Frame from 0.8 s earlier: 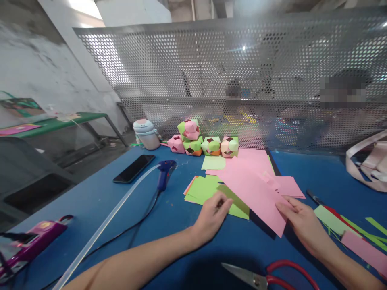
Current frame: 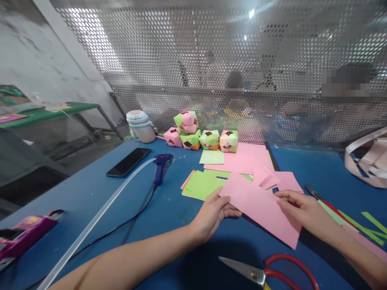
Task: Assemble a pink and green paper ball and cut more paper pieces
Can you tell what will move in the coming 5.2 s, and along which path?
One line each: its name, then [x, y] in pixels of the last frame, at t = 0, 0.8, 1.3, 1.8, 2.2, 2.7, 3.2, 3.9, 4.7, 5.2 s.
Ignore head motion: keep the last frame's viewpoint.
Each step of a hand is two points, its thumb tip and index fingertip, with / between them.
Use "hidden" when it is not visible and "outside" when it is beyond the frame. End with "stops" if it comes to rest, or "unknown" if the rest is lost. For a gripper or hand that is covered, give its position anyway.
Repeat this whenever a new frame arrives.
pink paper sheet: [261, 207] [277, 228] [278, 233] [288, 223] [287, 232] [279, 230] [283, 246] [275, 240] [278, 242] [285, 246]
left hand: [233, 197]/[235, 190] [252, 215]/[255, 215] [249, 220]/[249, 217] [239, 199]/[237, 205] [235, 197]/[229, 218] [244, 216]/[243, 205] [241, 226]/[247, 214] unknown
right hand: [277, 200]/[272, 198] [271, 205]/[264, 196] [271, 208]/[262, 201] [280, 198]/[272, 192] [276, 206]/[267, 203] [273, 206]/[265, 201] [264, 212]/[260, 216] [264, 215]/[260, 219] [265, 216]/[260, 220] [268, 220]/[261, 219]

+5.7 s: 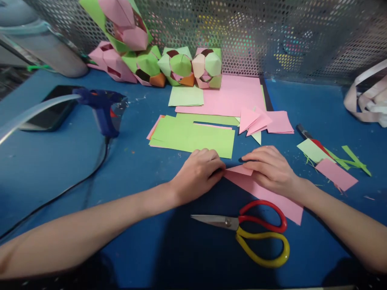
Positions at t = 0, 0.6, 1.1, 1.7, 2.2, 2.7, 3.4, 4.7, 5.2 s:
left hand: [224, 169]/[224, 171] [222, 170]/[225, 172] [219, 172]/[225, 173] [218, 171]/[224, 174] [222, 172]/[225, 175] [221, 172]/[224, 173] [222, 172]/[224, 173] [237, 197]/[240, 186] [222, 180]/[213, 181]
right hand: [253, 169]/[243, 169] [249, 177]/[238, 176] [248, 183]/[241, 182] [249, 185]/[240, 184] [250, 185]/[240, 184] [253, 187]/[243, 185] [254, 189]/[246, 186] [255, 192]/[247, 190] [256, 193]/[249, 190]

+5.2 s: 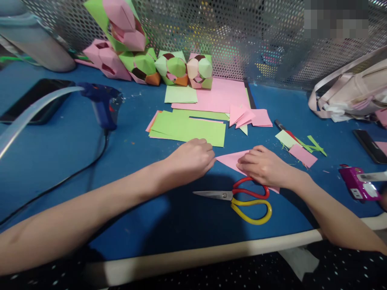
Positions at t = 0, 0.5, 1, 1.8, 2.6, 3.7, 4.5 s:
pink paper sheet: [248, 166] [248, 167] [251, 168] [251, 163] [248, 133] [219, 129] [215, 129]
red and yellow scissors: [232, 196] [232, 196] [232, 196] [232, 196] [232, 196] [230, 197] [255, 157]
left hand: [217, 161]/[209, 164] [220, 171]/[220, 172] [224, 172]/[220, 169] [225, 160]/[226, 155] [236, 165]/[232, 159] [216, 136]/[215, 134] [212, 130]/[211, 131]
right hand: [245, 171]/[239, 170] [244, 168]/[236, 166] [251, 158]/[243, 153] [250, 193]/[240, 184] [243, 157]/[240, 162] [257, 199]/[242, 195] [264, 177]/[254, 158]

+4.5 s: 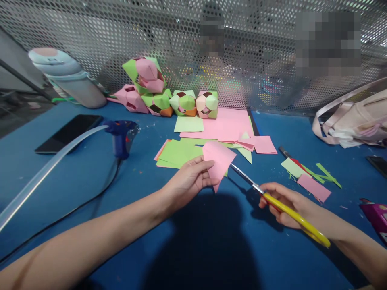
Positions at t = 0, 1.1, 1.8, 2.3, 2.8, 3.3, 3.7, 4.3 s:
pink paper sheet: [218, 161] [228, 166] [231, 167] [233, 168] [232, 169] [239, 171] [236, 174] [238, 184]
red and yellow scissors: [260, 190] [254, 196] [256, 197] [256, 198] [256, 197] [254, 199] [254, 199] [254, 205]
left hand: [215, 162]/[215, 163] [224, 171]/[228, 172] [226, 174]/[228, 169] [227, 175]/[229, 172] [227, 175]/[227, 176] [232, 182]/[234, 185] [232, 185]/[236, 189] [237, 192]/[240, 195]
right hand: [271, 217]/[259, 191] [261, 233]/[252, 201] [260, 215]/[255, 203] [259, 220]/[254, 205] [259, 214]/[257, 207] [254, 222]/[251, 206] [254, 223]/[251, 209] [251, 227]/[248, 210]

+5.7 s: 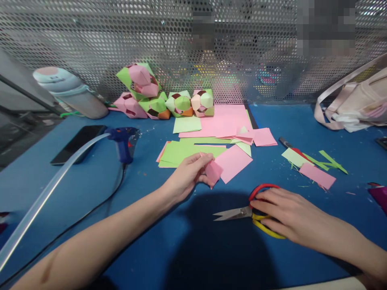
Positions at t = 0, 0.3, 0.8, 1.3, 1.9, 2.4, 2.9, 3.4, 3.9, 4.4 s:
pink paper sheet: [233, 163] [233, 163] [233, 163] [229, 165] [234, 168] [240, 186] [243, 177] [241, 194] [248, 204] [226, 146]
folded pink paper triangle: [213, 172] [227, 189] [247, 153] [250, 140] stops
left hand: [215, 155]/[215, 163] [228, 168]/[231, 185] [225, 167]/[223, 167] [211, 162]/[215, 158] [224, 170]/[221, 160] [224, 167]/[222, 162] [232, 179]/[226, 178] [234, 178]/[228, 180] [231, 175]/[224, 179] [209, 153]/[205, 152]
right hand: [264, 215]/[251, 206] [246, 200]/[243, 188] [254, 157]/[256, 164] [250, 168]/[242, 165] [245, 169]/[240, 158] [240, 169]/[233, 167] [246, 162]/[242, 156] [238, 166]/[235, 164] [268, 146]/[275, 154] [251, 145]/[250, 152]

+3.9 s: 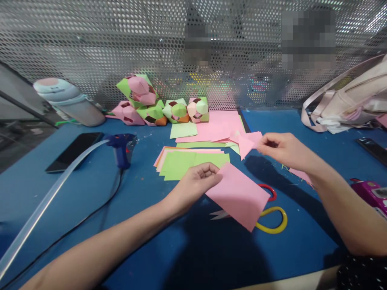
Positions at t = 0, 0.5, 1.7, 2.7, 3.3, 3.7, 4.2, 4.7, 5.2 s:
pink paper sheet: [238, 196] [219, 148] [220, 162] [218, 160] [221, 171] [219, 176] [223, 171] [220, 180] [218, 181]
red and yellow scissors: [255, 213] [255, 213] [244, 209] [262, 185] stops
left hand: [225, 175]/[219, 179] [204, 156]/[200, 155] [206, 158]/[202, 160] [207, 157]/[203, 159] [210, 161]/[210, 165] [207, 165]/[208, 170] [207, 167]/[207, 172] [205, 167]/[208, 169] [204, 167]/[208, 168]
right hand: [258, 147]/[264, 155] [243, 147]/[243, 154] [243, 218]/[235, 201] [224, 153]/[222, 146] [227, 166]/[218, 163] [227, 167]/[216, 164] [226, 161]/[219, 158] [227, 170]/[222, 174] [226, 177]/[218, 180]

